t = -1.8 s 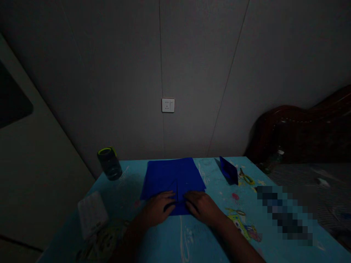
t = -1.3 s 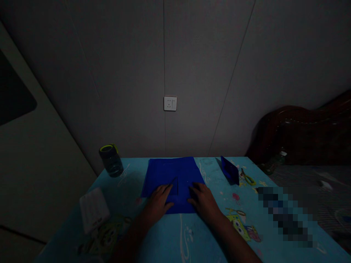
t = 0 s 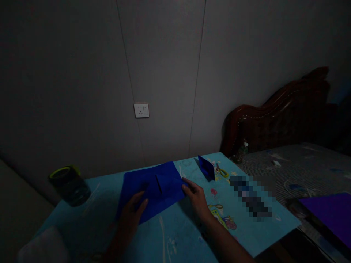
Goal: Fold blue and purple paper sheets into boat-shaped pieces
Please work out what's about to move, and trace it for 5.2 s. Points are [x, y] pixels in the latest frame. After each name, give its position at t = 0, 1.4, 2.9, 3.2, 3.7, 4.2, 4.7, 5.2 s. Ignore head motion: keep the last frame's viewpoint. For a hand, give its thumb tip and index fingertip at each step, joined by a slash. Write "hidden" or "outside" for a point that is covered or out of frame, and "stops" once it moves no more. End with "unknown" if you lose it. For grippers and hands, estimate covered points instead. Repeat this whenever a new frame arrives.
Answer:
blue folded paper boat: [160, 191] [155, 196] [165, 200] [165, 208] [162, 200] [161, 192] [164, 189] [159, 189]
left hand: [147, 199]/[145, 193] [134, 198]/[133, 196] [143, 200]/[145, 196] [141, 202]/[143, 201] [134, 196]/[138, 209] [141, 197]/[142, 215] [142, 199]/[143, 216] [137, 197]/[139, 216]
right hand: [182, 186]/[181, 179] [177, 193]/[176, 190] [184, 188]/[183, 174] [183, 193]/[178, 186] [186, 195]/[180, 197] [187, 184]/[184, 200] [187, 184]/[184, 183] [183, 188]/[182, 190]

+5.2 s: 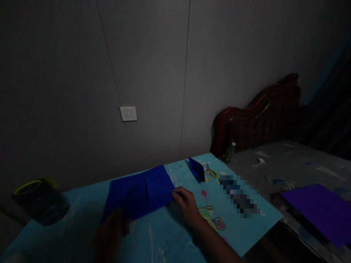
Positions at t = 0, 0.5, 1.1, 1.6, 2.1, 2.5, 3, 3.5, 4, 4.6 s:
blue folded paper boat: [147, 196] [151, 192] [147, 194] [148, 196] [145, 193] [160, 197] [164, 198] [154, 203] [145, 205] [150, 208]
left hand: [122, 207]/[125, 228] [131, 206]/[135, 218] [130, 207]/[130, 200] [128, 208]/[132, 196] [127, 212]/[125, 196] [142, 218]/[146, 201] [143, 220]/[147, 204] [152, 218]/[154, 210] [145, 216]/[146, 202] [141, 214]/[134, 197]
right hand: [172, 193]/[171, 194] [176, 186]/[178, 189] [171, 194]/[168, 191] [172, 194]/[169, 192] [170, 197]/[166, 190] [174, 190]/[176, 181] [172, 194]/[173, 186] [160, 216]/[156, 191] [158, 220]/[148, 205] [162, 220]/[152, 208]

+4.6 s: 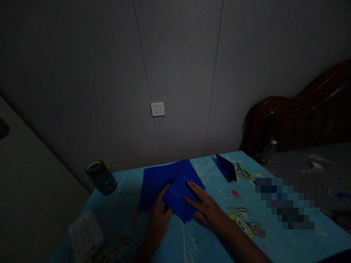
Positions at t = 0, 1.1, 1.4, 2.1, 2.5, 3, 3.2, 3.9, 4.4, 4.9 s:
blue folded paper boat: [182, 197] [184, 208] [177, 200] [185, 215] [185, 215] [178, 197] [174, 196] [181, 203] [184, 210] [186, 226]
left hand: [173, 201]/[166, 185] [178, 203]/[172, 187] [169, 194]/[162, 186] unknown
right hand: [192, 211]/[184, 198] [189, 201]/[189, 189] [188, 204]/[186, 194] [187, 205]/[187, 201] [185, 203]/[183, 198] [187, 209]/[179, 193] [185, 205]/[179, 198] [187, 210]/[183, 189] [187, 202]/[189, 211] [183, 212]/[187, 223]

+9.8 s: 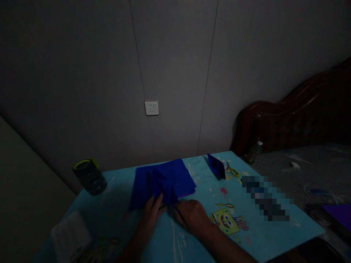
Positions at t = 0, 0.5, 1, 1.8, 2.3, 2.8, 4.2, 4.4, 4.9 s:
blue folded paper boat: [163, 190] [208, 168] stops
creased blue paper sheet: [163, 175] [163, 175] [156, 185] [158, 195] [151, 201] [160, 208] [168, 196] [165, 182] [154, 191]
right hand: [176, 210]/[176, 209] [214, 180]/[212, 178] [190, 187]/[192, 185] [196, 184]/[196, 182] [173, 220]/[168, 213] [187, 195]/[183, 190] [201, 183]/[201, 183] [209, 194]/[206, 193] [179, 214]/[174, 213]

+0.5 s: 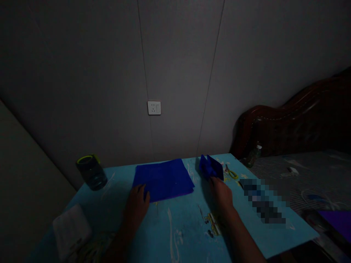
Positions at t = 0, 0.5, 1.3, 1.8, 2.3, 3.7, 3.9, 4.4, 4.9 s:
creased blue paper sheet: [162, 180] [155, 182] [155, 191] [148, 194] [157, 198] [165, 189] [163, 175] [152, 184] [148, 194]
left hand: [147, 191]/[147, 185] [145, 193]/[143, 186] [153, 189]/[155, 186] [159, 191]/[160, 188] [161, 196]/[162, 188] [158, 197]/[158, 187] [155, 190]/[156, 182] [163, 205]/[164, 194] [160, 192]/[161, 184]
right hand: [212, 181]/[210, 179] [189, 187]/[191, 185] [195, 184]/[195, 182] [172, 217]/[166, 211] [186, 193]/[182, 189] [200, 182]/[200, 183] [207, 193]/[204, 193] [177, 211]/[172, 211] [182, 196]/[183, 192]

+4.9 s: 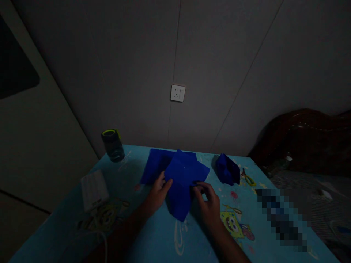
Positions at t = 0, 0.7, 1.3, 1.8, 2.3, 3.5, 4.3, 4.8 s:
creased blue paper sheet: [184, 183] [176, 208] [185, 222] [183, 222] [185, 224] [183, 240] [182, 236] [186, 244]
left hand: [174, 179]/[174, 171] [174, 194]/[178, 192] [173, 247]/[179, 230] [166, 215]/[174, 212] [168, 221]/[176, 204] [152, 231]/[168, 235] [152, 229]/[160, 227] unknown
right hand: [195, 188]/[196, 184] [182, 210]/[177, 199] [200, 250]/[193, 229] [198, 223]/[198, 223] [198, 224]/[197, 209] [207, 241]/[201, 246] [203, 239]/[203, 240] unknown

